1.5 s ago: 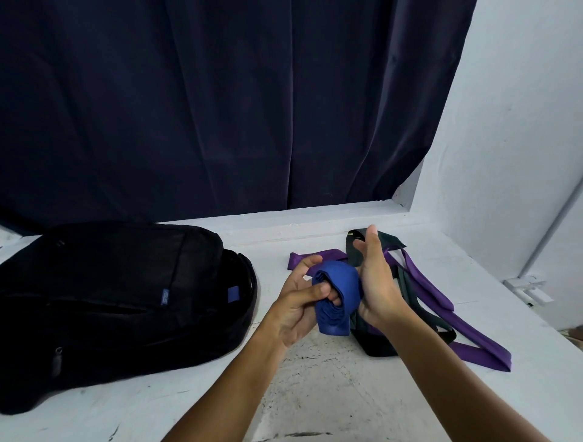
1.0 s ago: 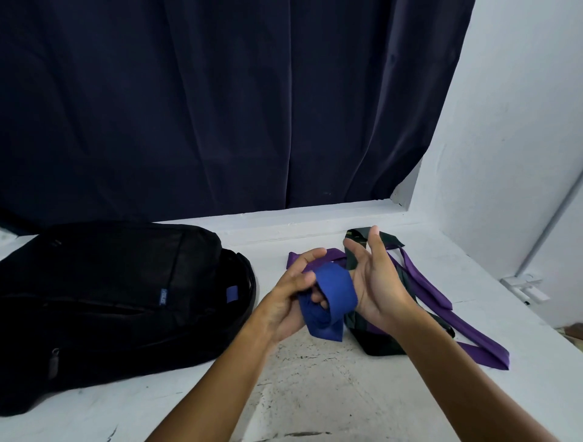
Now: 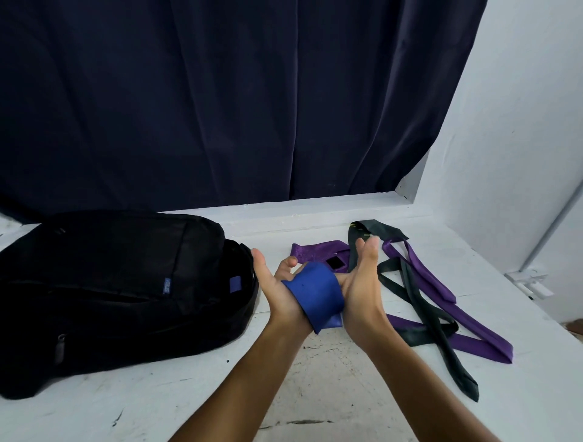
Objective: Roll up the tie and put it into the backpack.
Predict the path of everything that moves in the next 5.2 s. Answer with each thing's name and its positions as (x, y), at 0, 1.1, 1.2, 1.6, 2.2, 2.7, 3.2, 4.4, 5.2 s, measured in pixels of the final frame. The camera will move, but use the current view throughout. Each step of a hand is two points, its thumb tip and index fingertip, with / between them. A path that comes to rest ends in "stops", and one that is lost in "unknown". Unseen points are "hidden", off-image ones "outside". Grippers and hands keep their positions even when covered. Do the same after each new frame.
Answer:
blue tie: (316, 295) (317, 292) (319, 294) (317, 292) (308, 281) (314, 280) (316, 291) (309, 296) (308, 295)
left hand: (263, 245)/(300, 265) (340, 302)/(317, 258) (346, 306)/(317, 255) (335, 307)/(324, 260) (323, 291)/(318, 263) (330, 287)/(323, 250) (339, 292)/(326, 253) (319, 302)/(320, 279) (317, 302)/(324, 286)
right hand: (372, 232)/(320, 296) (360, 244)/(333, 233) (358, 246)/(329, 237) (371, 229)/(339, 233) (365, 235)/(318, 267) (360, 240)/(342, 233) (355, 235)/(349, 222) (364, 236)/(344, 236) (357, 243)/(314, 278)

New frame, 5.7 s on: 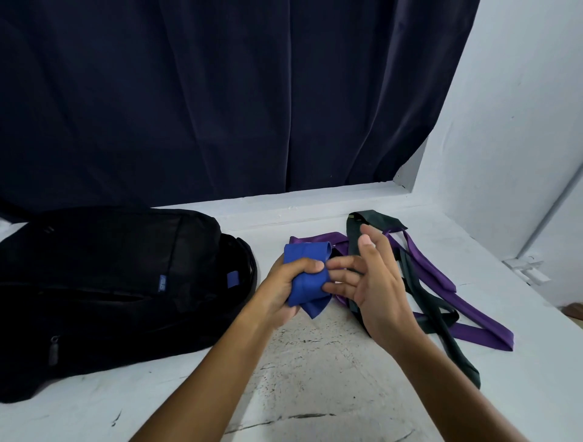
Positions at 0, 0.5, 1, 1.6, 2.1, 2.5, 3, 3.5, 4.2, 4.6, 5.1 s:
blue tie: (307, 276) (303, 272) (302, 278) (185, 292) (49, 323) (16, 297) (58, 247) (69, 250) (40, 278) hidden hidden
black backpack: (117, 289) (117, 289) (117, 289) (117, 289) (127, 276) (130, 304) (145, 285) (155, 286) (163, 275) stops
dark green tie: (414, 284) (414, 284) (414, 284) (414, 284) (414, 284) (414, 284) (414, 284) (414, 284) (414, 284) (414, 284) (421, 316)
left hand: (325, 268)/(323, 258) (319, 257)/(310, 250) (295, 254)/(301, 256) (161, 285)/(163, 280) (48, 288)/(59, 259) (52, 226)/(47, 236) (53, 186)/(24, 209) (58, 190)/(11, 207) (99, 236)/(111, 218) (321, 259)/(314, 245) (412, 332)/(393, 319)
right hand: (361, 236)/(355, 222) (338, 260)/(330, 258) (313, 284)/(303, 284) (191, 309)/(190, 291) (54, 331)/(69, 313) (18, 297)/(37, 298) (55, 244)/(84, 241) (79, 250)/(98, 244) (160, 227)/(161, 224) (369, 266)/(364, 265) (421, 332)/(407, 313)

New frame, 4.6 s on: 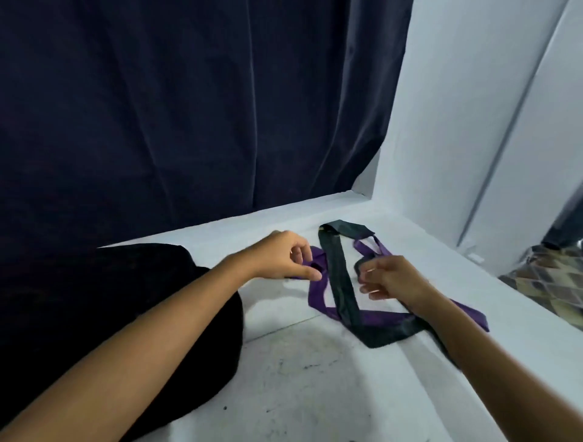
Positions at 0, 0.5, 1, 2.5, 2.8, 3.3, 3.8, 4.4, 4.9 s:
dark green tie: (348, 305) (404, 324) (403, 274) (439, 268) (394, 268) (435, 245) (377, 239) (370, 246) (371, 247)
left hand: (322, 277)/(310, 264) (411, 333)/(389, 323) (386, 260)/(384, 264) (431, 253)/(431, 251) (359, 234)/(360, 234) (440, 202)/(430, 202) (371, 205)/(373, 208) (370, 221)/(371, 228) (368, 218)/(375, 220)
right hand: (364, 276)/(360, 276) (417, 330)/(401, 315) (432, 288)/(435, 294) (464, 226)/(458, 236) (477, 255)/(491, 259) (469, 181)/(444, 172) (473, 205)/(461, 205) (440, 217)/(424, 211) (455, 260)/(439, 238)

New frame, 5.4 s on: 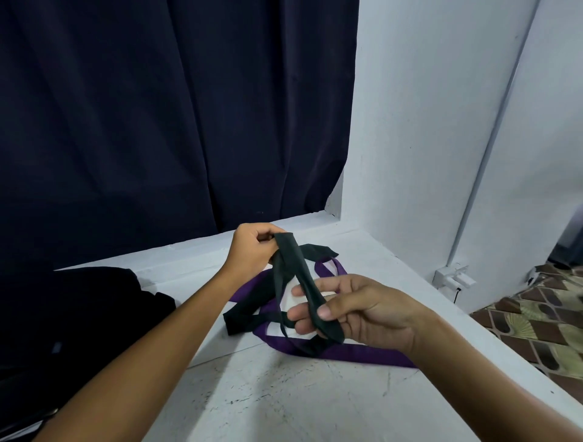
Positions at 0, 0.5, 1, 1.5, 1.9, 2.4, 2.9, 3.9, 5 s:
dark green tie: (293, 264) (287, 293) (328, 256) (327, 261) (292, 262) (307, 265) (344, 203) (317, 245) (340, 168)
left hand: (282, 238)/(290, 239) (297, 271)/(294, 275) (327, 291)/(320, 252) (327, 281)/(312, 232) (295, 212)/(303, 208) (303, 223)/(302, 245) (348, 224)/(321, 205) (304, 207)/(298, 209) (340, 198)/(307, 179)
right hand: (315, 320)/(287, 295) (325, 270)/(312, 239) (342, 215)/(367, 156) (346, 223)/(352, 176) (338, 231)/(323, 198) (334, 245)/(328, 192) (344, 179)/(338, 143) (337, 245)/(326, 203) (340, 142)/(338, 113)

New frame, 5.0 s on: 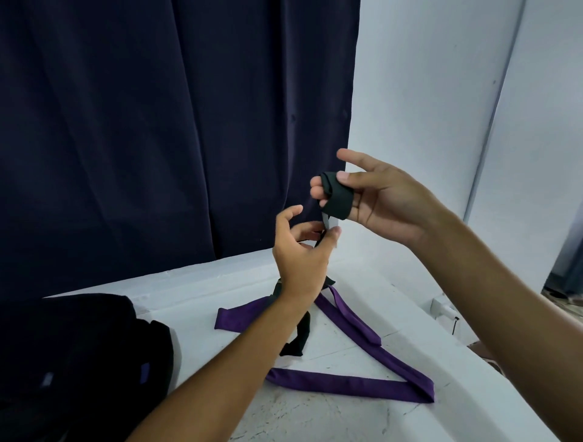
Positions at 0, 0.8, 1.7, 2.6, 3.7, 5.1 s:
dark green tie: (336, 200) (331, 257) (336, 211) (326, 225) (290, 256) (328, 224)
left hand: (336, 229)/(306, 209) (334, 246)/(311, 212) (251, 246)/(267, 290) (302, 192)/(304, 160) (289, 239)/(278, 213) (319, 246)/(305, 217)
right hand: (336, 178)/(334, 152) (334, 214)/(327, 174) (405, 163)/(398, 135) (356, 174)/(353, 145) (316, 218)/(306, 187) (344, 183)/(347, 169)

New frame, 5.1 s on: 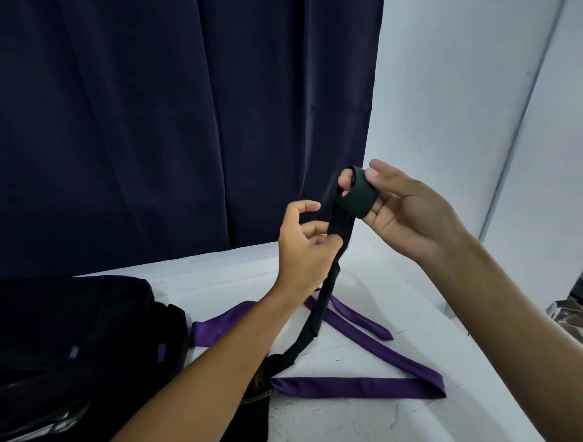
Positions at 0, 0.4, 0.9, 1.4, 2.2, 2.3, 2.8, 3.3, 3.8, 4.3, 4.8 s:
dark green tie: (344, 217) (351, 243) (353, 219) (336, 224) (358, 177) (361, 182) (316, 227) (335, 211) (338, 214) (345, 184) (351, 212)
left hand: (334, 238)/(321, 208) (332, 275)/(329, 251) (310, 248)/(313, 255) (284, 170)/(288, 210) (366, 195)/(340, 174) (364, 206)/(341, 182) (311, 193)/(311, 196) (282, 226)/(300, 259) (309, 199)/(299, 184) (348, 197)/(316, 183) (342, 236)/(326, 193)
right hand: (364, 175)/(367, 161) (360, 201)/(381, 168) (386, 175)/(412, 141) (401, 164)/(419, 131) (379, 121)/(384, 96) (384, 127)/(395, 94) (346, 197)/(331, 167) (397, 162)/(372, 142) (366, 146)/(359, 131) (368, 138)/(363, 120) (361, 173)/(368, 119)

